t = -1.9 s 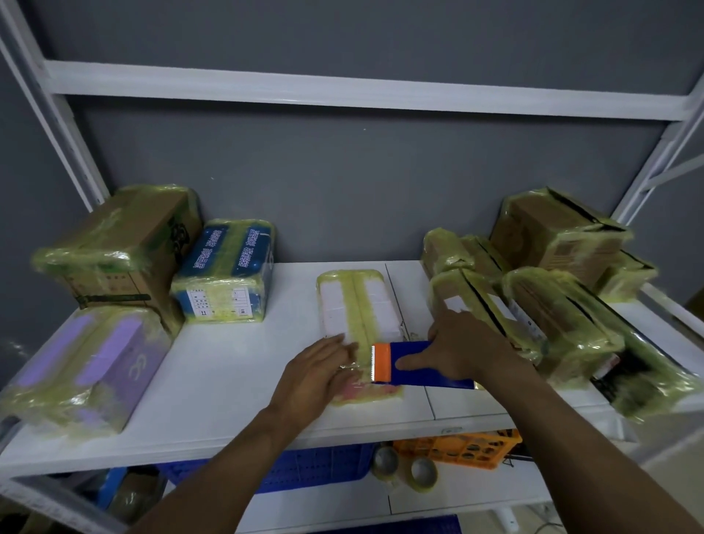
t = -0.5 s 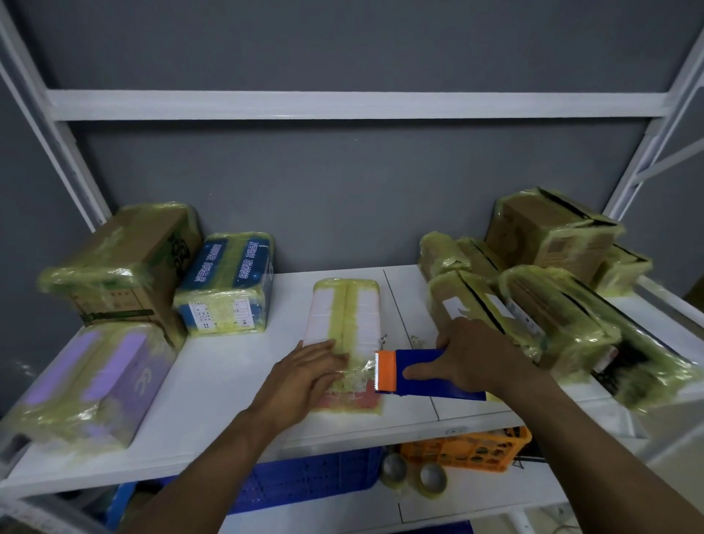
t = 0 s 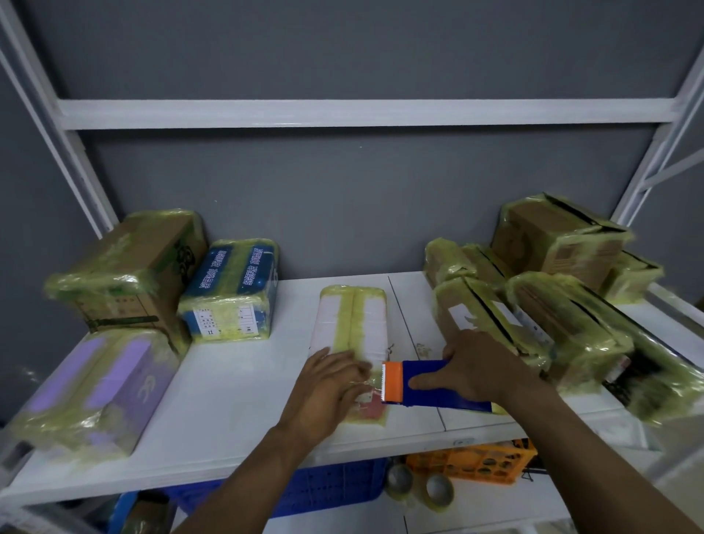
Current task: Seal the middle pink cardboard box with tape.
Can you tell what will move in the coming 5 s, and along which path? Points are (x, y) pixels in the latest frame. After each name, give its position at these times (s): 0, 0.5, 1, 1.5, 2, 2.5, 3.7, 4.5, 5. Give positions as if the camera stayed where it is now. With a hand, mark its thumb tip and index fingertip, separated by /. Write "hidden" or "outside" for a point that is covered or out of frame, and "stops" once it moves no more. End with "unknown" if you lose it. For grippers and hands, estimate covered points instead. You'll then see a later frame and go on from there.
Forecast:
blue and orange tape dispenser: (431, 384) (437, 391) (424, 394) (430, 400) (399, 396) (390, 392) (411, 378) (294, 384) (336, 357)
pink cardboard box: (350, 347) (335, 344) (335, 342) (339, 343) (338, 343) (337, 342) (325, 356) (189, 376) (184, 368)
left hand: (368, 389)/(371, 376) (339, 385)/(356, 366) (335, 384)/(339, 363) (346, 391)/(341, 374) (347, 395)/(341, 368) (339, 404)/(336, 379) (354, 384)/(305, 337) (228, 424)/(214, 372) (244, 394)/(218, 351)
right hand: (404, 380)/(444, 372) (415, 386)/(453, 381) (401, 390)/(439, 392) (409, 396)/(448, 399) (379, 390)/(424, 390) (371, 387)/(413, 387) (412, 351)/(416, 386) (295, 358)/(302, 389) (347, 332)/(343, 359)

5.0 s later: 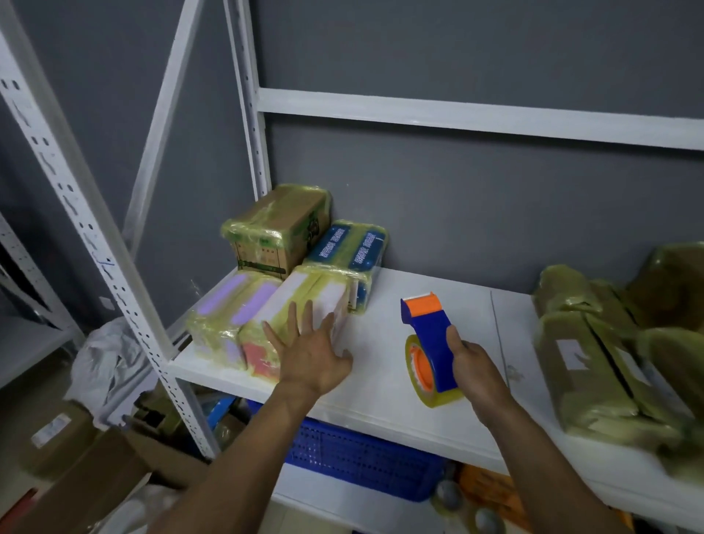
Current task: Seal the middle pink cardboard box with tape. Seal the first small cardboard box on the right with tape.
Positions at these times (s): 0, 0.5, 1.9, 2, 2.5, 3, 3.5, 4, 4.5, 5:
blue and orange tape dispenser: (431, 347) (568, 380) (575, 352) (568, 344) (500, 325) (485, 321) (482, 315) (489, 315) (491, 315) (487, 310)
small brown cardboard box with white labels: (600, 377) (600, 377) (518, 381) (514, 376) (481, 377) (481, 368) stops
left hand: (345, 351)/(331, 310) (470, 349)/(499, 339) (506, 377)/(498, 340) (522, 405)/(502, 344) (450, 384)/(437, 326) (435, 353)/(435, 328) (426, 311)/(438, 312) (441, 291)/(449, 309) (442, 307)/(453, 311) (419, 299)/(424, 304)
right hand: (448, 327)/(436, 351) (601, 355)/(567, 384) (587, 316)/(586, 354) (577, 305)/(576, 345) (488, 297)/(514, 330) (471, 295)/(502, 325) (467, 294)/(494, 320) (484, 295)/(493, 315) (488, 294)/(495, 314) (476, 290)/(494, 306)

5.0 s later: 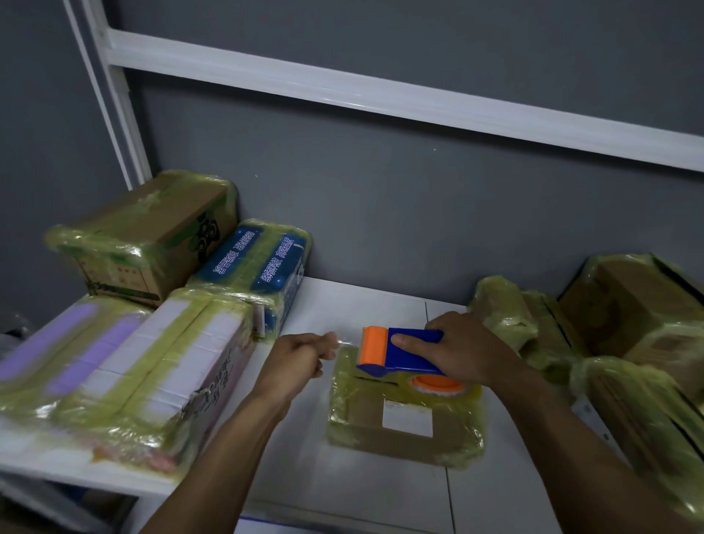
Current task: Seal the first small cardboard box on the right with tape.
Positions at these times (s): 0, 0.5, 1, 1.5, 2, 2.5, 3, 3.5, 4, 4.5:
blue and orange tape dispenser: (414, 357) (399, 359) (418, 370) (407, 373) (405, 377) (405, 376) (357, 363) (355, 362) (364, 361) (384, 365)
small brown cardboard box with white labels: (406, 407) (406, 407) (406, 407) (406, 407) (406, 407) (406, 407) (361, 401) stops
left hand: (332, 338)/(338, 346) (315, 347)/(319, 346) (304, 359)/(306, 365) (310, 383)/(307, 384) (334, 403)/(322, 397) (337, 383)/(338, 376) (291, 362)/(300, 347) (325, 412)/(307, 346) (327, 419)/(303, 346) (346, 424)/(318, 339)
right hand: (400, 334)/(423, 347) (384, 340)/(410, 351) (389, 348)/(436, 363) (371, 362)/(419, 352) (371, 361)/(419, 358) (374, 353)/(414, 354) (362, 337)/(360, 329) (353, 354)/(354, 322) (366, 362)/(365, 329) (375, 363)/(376, 335)

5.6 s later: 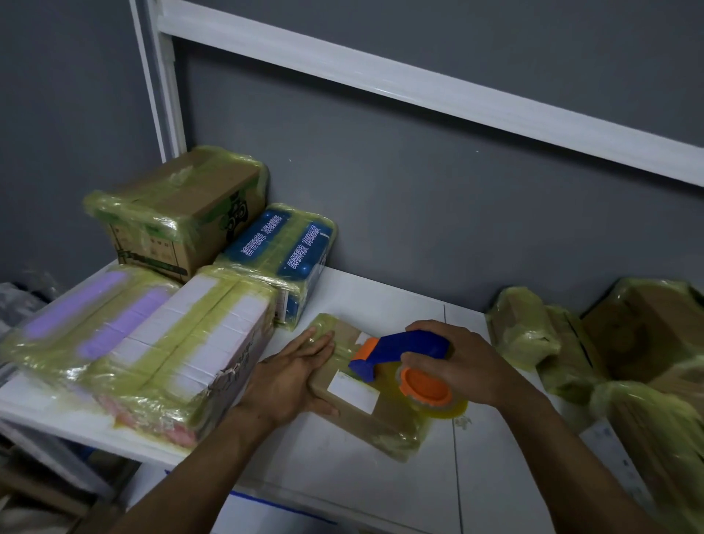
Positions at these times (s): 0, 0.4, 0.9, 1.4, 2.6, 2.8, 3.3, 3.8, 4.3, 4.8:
blue and orange tape dispenser: (407, 362) (404, 365) (407, 367) (415, 377) (436, 396) (437, 397) (462, 412) (452, 413) (471, 417) (474, 427)
small brown cardboard box with white labels: (365, 385) (364, 385) (362, 386) (363, 387) (363, 380) (360, 377) (366, 378) (375, 369) (382, 362) (392, 362)
left hand: (341, 416)/(336, 335) (372, 425)/(351, 332) (366, 425)/(352, 343) (363, 429)/(355, 339) (379, 432)/(374, 344) (392, 444)/(385, 357) (389, 438)/(386, 360) (391, 447)/(403, 357) (404, 438)/(407, 358) (409, 438)/(420, 356)
right hand: (403, 355)/(408, 328) (399, 361)/(403, 331) (402, 364)/(406, 333) (408, 369)/(413, 345) (429, 385)/(435, 361) (430, 387)/(437, 361) (450, 400)/(462, 375) (444, 400)/(455, 384) (463, 405)/(479, 387) (466, 415)/(484, 401)

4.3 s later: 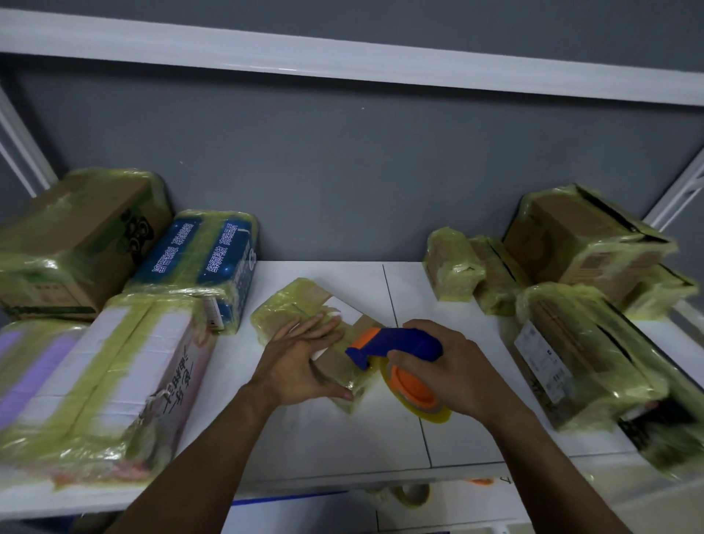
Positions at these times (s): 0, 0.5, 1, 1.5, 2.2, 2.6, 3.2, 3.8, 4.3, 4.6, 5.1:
blue and orange tape dispenser: (400, 358) (405, 366) (415, 365) (415, 373) (421, 379) (442, 403) (412, 388) (402, 377) (394, 369) (394, 368) (426, 384)
small brown cardboard box with white labels: (318, 336) (328, 332) (329, 323) (332, 313) (332, 313) (334, 312) (334, 310) (334, 308) (331, 308) (326, 310) (326, 313)
left hand: (354, 397)/(346, 325) (359, 396)/(356, 318) (360, 376)/(360, 324) (361, 364)/(370, 323) (361, 348)/(369, 324) (357, 347)/(369, 323) (379, 344)/(373, 320) (362, 333)/(371, 319) (362, 333)/(370, 319) (360, 334)/(367, 318) (381, 356)/(366, 323)
right hand: (391, 350)/(401, 330) (396, 358)/(408, 341) (405, 358)/(416, 335) (406, 378)/(422, 349) (411, 376)/(418, 346) (432, 401)/(439, 369) (399, 392)/(405, 377) (389, 377)/(394, 373) (379, 377)/(390, 365) (374, 376)/(388, 368) (417, 369)/(422, 370)

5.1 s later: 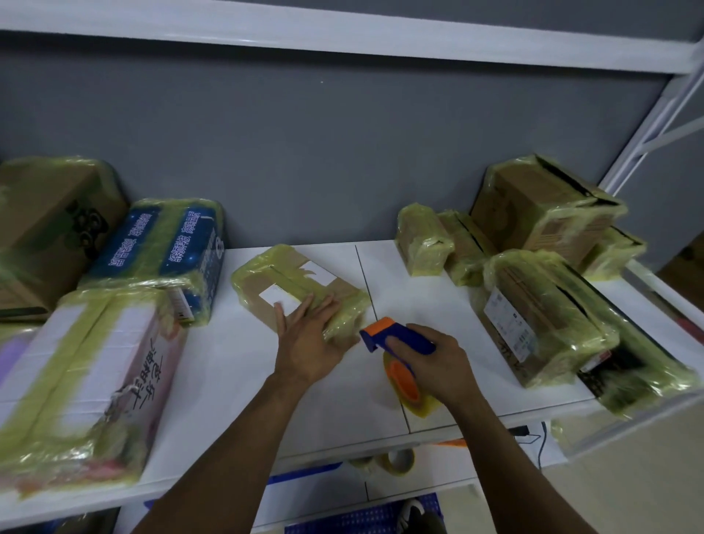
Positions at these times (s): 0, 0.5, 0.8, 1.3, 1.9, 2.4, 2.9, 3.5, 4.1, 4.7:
blue and orange tape dispenser: (400, 355) (424, 364) (411, 360) (361, 332) (340, 340) (340, 345) (347, 344) (332, 329) (332, 328) (337, 326)
left hand: (355, 332)/(340, 302) (317, 348)/(317, 313) (313, 343)/(324, 303) (306, 294)/(316, 295) (288, 315)/(294, 315) (275, 328)/(281, 327) (249, 332)/(251, 330) (246, 333)/(251, 330) (266, 335)/(273, 330) (286, 340)/(286, 322)
right hand: (390, 341)/(395, 341) (428, 351)/(425, 366) (403, 346)/(410, 372) (358, 339)/(371, 340) (340, 341)/(350, 343) (337, 342)/(356, 348) (338, 342)/(366, 346) (312, 330)/(335, 316) (308, 333)/(332, 307) (313, 329)/(338, 306)

